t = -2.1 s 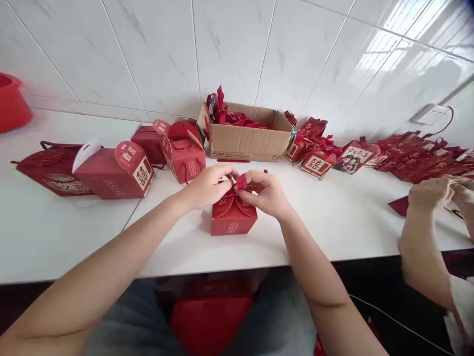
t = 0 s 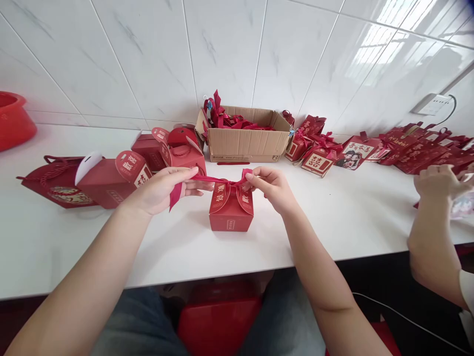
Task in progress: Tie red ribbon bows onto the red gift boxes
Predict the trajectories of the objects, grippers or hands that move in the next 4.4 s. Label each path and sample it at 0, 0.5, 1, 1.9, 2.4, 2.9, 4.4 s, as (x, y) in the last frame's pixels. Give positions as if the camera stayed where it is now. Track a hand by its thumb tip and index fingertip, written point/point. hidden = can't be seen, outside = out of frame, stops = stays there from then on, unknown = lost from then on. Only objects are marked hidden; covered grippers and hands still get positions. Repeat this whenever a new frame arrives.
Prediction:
left hand: (200, 170)/(205, 177) (196, 178)/(202, 183) (197, 184)/(201, 189) (199, 182)/(204, 186) (215, 196)/(196, 190) (221, 194)/(202, 190) (196, 191)/(191, 193)
right hand: (246, 175)/(251, 184) (251, 180)/(259, 187) (255, 183)/(261, 188) (249, 178)/(257, 186) (234, 197)/(248, 186) (234, 192)/(245, 187) (246, 190)/(260, 194)

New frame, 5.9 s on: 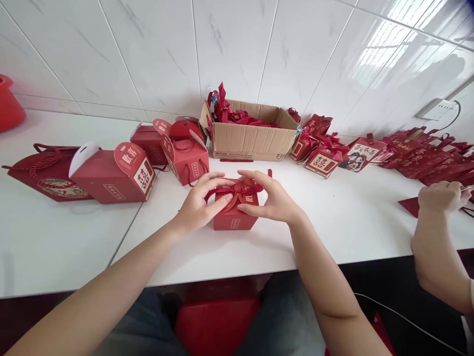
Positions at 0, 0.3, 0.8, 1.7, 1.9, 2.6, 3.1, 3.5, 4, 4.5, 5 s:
left hand: (231, 196)/(234, 186) (232, 196)/(234, 186) (231, 195)/(233, 187) (232, 195)/(233, 187) (233, 195)/(234, 188) (227, 191)/(222, 190) (230, 189)/(219, 192) (234, 187)/(235, 180) (237, 193)/(237, 182) (233, 190)/(236, 186) (226, 184)/(218, 190)
right hand: (239, 210)/(236, 174) (240, 207)/(237, 177) (239, 206)/(237, 184) (242, 198)/(237, 196) (243, 199)/(238, 198) (251, 194)/(251, 195) (250, 189)/(255, 192) (237, 204)/(235, 183) (240, 202)/(239, 187) (240, 196)/(240, 188) (256, 195)/(262, 185)

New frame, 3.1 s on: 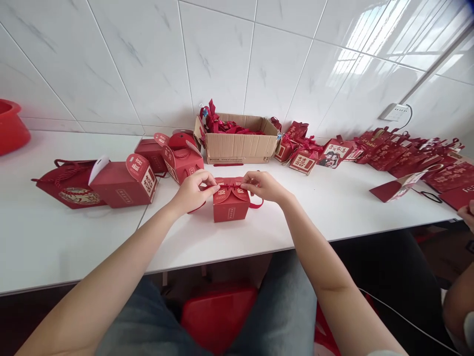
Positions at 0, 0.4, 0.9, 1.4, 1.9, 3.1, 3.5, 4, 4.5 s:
red satin ribbon: (231, 187) (229, 185) (230, 186) (229, 186) (231, 189) (229, 187) (231, 186) (234, 162) (244, 181)
left hand: (223, 186)/(214, 189) (226, 185)/(227, 180) (228, 189)/(228, 181) (226, 188)/(228, 184) (219, 183)/(213, 189) (185, 186)/(187, 186) (197, 140)/(205, 134) (230, 114)/(226, 119) (224, 185)/(220, 181)
right hand: (239, 185)/(243, 188) (229, 198)/(227, 182) (232, 196)/(230, 185) (231, 192)/(231, 186) (244, 190)/(249, 183) (281, 193)/(277, 193) (274, 147)/(276, 154) (256, 100)/(263, 123) (267, 161)/(275, 153)

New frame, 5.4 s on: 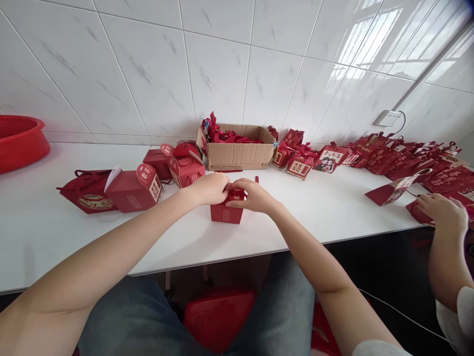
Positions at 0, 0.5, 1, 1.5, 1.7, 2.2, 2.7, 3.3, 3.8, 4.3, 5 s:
red satin ribbon: (233, 194) (228, 191) (228, 192) (222, 188) (220, 186) (220, 184) (219, 183) (218, 186) (217, 187) (221, 187) (223, 190)
left hand: (227, 193)/(225, 194) (221, 191)/(219, 194) (224, 189)/(223, 192) (216, 185)/(219, 185) (215, 180)/(215, 182) (211, 180)/(212, 181) (210, 178)/(209, 180) (210, 183)/(205, 182) unknown
right hand: (227, 205)/(228, 192) (227, 205)/(228, 192) (227, 206)/(225, 191) (229, 205)/(223, 192) (228, 206)/(224, 192) (229, 205)/(225, 195) (228, 205)/(226, 196) (228, 204)/(226, 189) (228, 204)/(229, 191) (237, 193)/(242, 198) (240, 192)/(245, 195)

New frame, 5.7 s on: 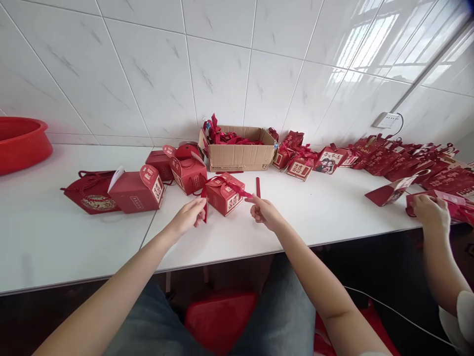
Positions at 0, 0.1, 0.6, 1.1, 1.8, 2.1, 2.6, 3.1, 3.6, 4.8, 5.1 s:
small red gift box with petal flaps: (224, 194) (225, 195) (233, 200) (233, 200) (234, 202) (234, 202) (232, 205) (232, 201) (232, 200) (234, 202) (235, 203)
red satin ribbon: (226, 182) (227, 183) (231, 188) (232, 184) (234, 167) (236, 166) (234, 182) (233, 192) (233, 190) (244, 193) (244, 193)
left hand: (210, 200)/(209, 208) (209, 194)/(207, 202) (213, 199)/(212, 209) (197, 174)/(200, 178) (224, 130)/(226, 131) (226, 125)/(228, 129) (195, 132)/(199, 137) (220, 185)/(225, 179) (227, 190)/(223, 193) (244, 182)/(241, 181) (240, 177)/(239, 180)
right hand: (250, 193)/(245, 202) (250, 190)/(245, 199) (255, 185)/(249, 191) (258, 170)/(252, 177) (252, 127)/(252, 132) (253, 122)/(253, 131) (277, 132)/(278, 137) (251, 173)/(245, 167) (240, 189)/(242, 193) (242, 185)/(240, 184) (239, 186)/(238, 185)

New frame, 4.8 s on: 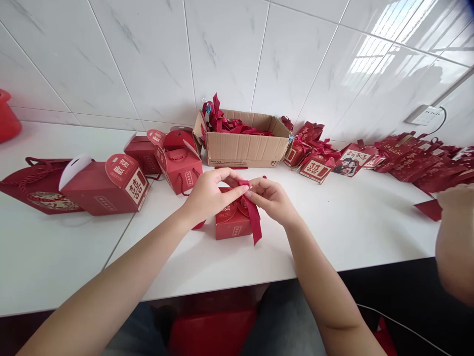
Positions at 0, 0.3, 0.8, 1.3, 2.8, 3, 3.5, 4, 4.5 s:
small red gift box with petal flaps: (234, 216) (235, 216) (234, 216) (234, 217) (234, 219) (235, 220) (231, 221) (229, 225) (222, 223)
red satin ribbon: (249, 204) (248, 203) (246, 203) (246, 205) (245, 205) (244, 207) (241, 207) (239, 212) (230, 212)
left hand: (249, 187)/(245, 185) (245, 180)/(242, 183) (233, 202)/(227, 199) (233, 200)/(229, 202) (239, 193)/(236, 196) (242, 205)/(237, 194) (235, 201)/(229, 191) (237, 198)/(234, 185) (231, 204)/(229, 201)
right hand: (246, 192)/(243, 189) (242, 193)/(240, 189) (243, 195)/(239, 195) (246, 202)/(246, 208) (239, 196)/(249, 190) (237, 198)/(242, 199) (232, 206)/(234, 200) (234, 202)/(232, 211) (232, 200)/(227, 201)

